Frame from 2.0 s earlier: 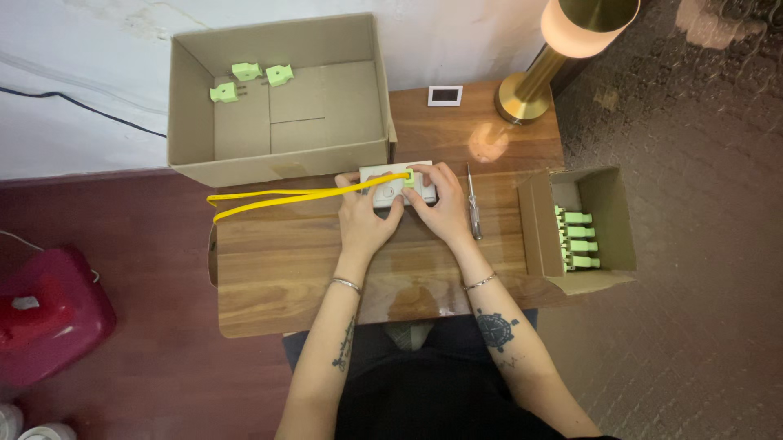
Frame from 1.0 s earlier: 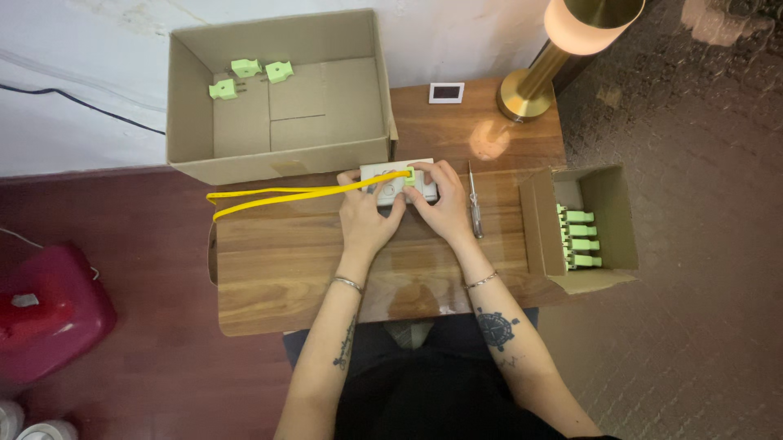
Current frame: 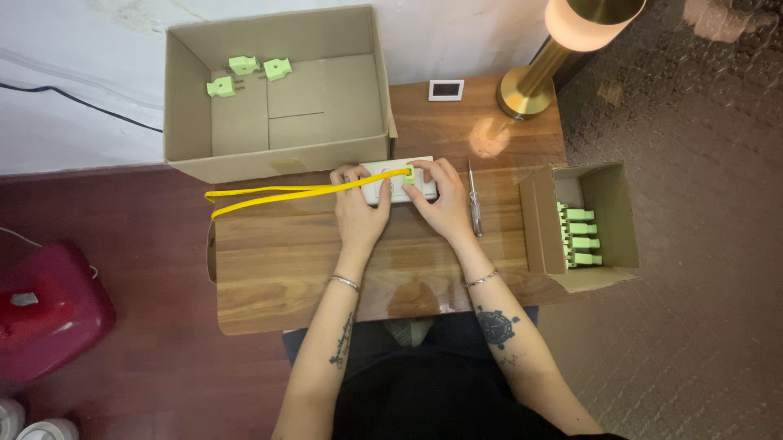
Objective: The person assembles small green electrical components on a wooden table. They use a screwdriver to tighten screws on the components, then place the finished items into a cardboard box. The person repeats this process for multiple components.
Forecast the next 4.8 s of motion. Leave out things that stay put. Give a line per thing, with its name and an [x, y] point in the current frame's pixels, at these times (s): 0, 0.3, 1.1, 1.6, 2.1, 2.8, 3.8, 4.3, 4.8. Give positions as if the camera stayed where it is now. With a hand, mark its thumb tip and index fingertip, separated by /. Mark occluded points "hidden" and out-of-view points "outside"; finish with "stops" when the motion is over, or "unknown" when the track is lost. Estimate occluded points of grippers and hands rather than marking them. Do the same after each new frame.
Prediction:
left hand: [389, 181]/[368, 178] [389, 182]/[366, 180] [394, 186]/[366, 179] [392, 183]/[368, 172] [404, 193]/[382, 166] stops

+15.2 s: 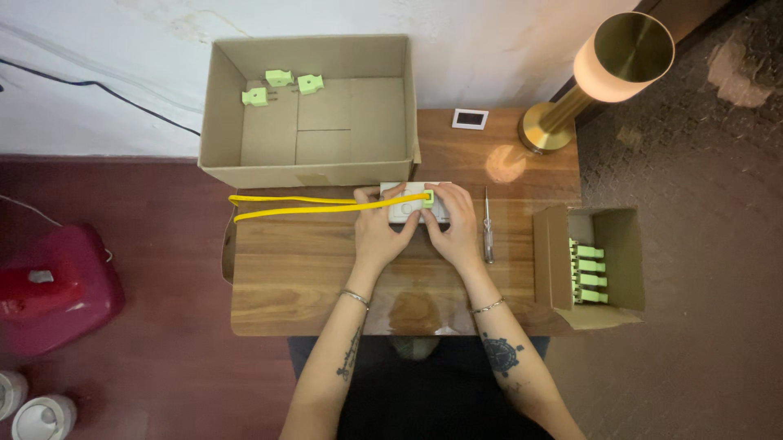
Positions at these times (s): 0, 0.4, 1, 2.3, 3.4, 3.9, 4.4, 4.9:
green plug on yellow cord: [428, 198] [428, 198] [427, 198] [428, 198] [425, 200] [436, 223] [438, 249] [439, 257]
left hand: [418, 214]/[404, 186] [420, 214]/[406, 184] [419, 214]/[405, 185] [420, 215]/[405, 185] [421, 217]/[404, 185] [415, 215]/[399, 184] [394, 287]/[400, 270] [433, 262]/[436, 249]
right hand: [423, 211]/[428, 187] [422, 210]/[428, 187] [422, 210]/[429, 183] [424, 210]/[425, 189] [421, 207]/[420, 191] [434, 234]/[433, 209] [438, 260]/[442, 241] [444, 268]/[439, 248]

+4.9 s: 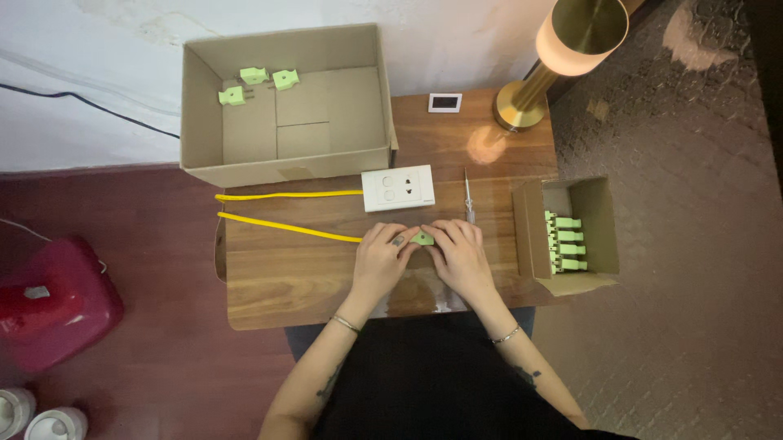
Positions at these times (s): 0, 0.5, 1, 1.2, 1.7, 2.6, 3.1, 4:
clear-handled screwdriver: [469, 203] [469, 203] [469, 201] [468, 203] [474, 217] [448, 217] [435, 217] [434, 222]
right hand: [429, 248]/[422, 230] [457, 234]/[457, 221] [461, 215]/[478, 215] [462, 217]/[477, 221] [470, 219]/[480, 218] [443, 221]/[449, 218] [427, 223]/[430, 214] [443, 231]/[430, 192]

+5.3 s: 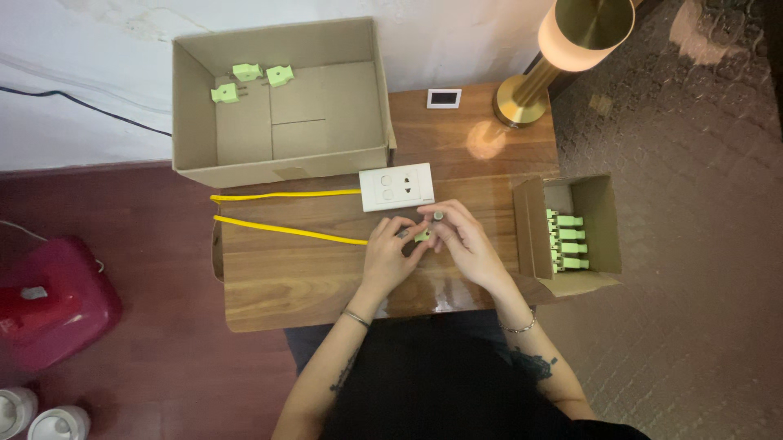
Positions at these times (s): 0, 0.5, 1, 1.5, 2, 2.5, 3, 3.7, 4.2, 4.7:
right hand: [438, 222]/[422, 210] [420, 239]/[428, 227] [418, 244]/[428, 223] [433, 229]/[416, 218] [421, 240]/[431, 226] [429, 232]/[421, 206] [432, 230]/[418, 218] [428, 237]/[418, 232] [419, 246]/[428, 229] [434, 228]/[419, 215]

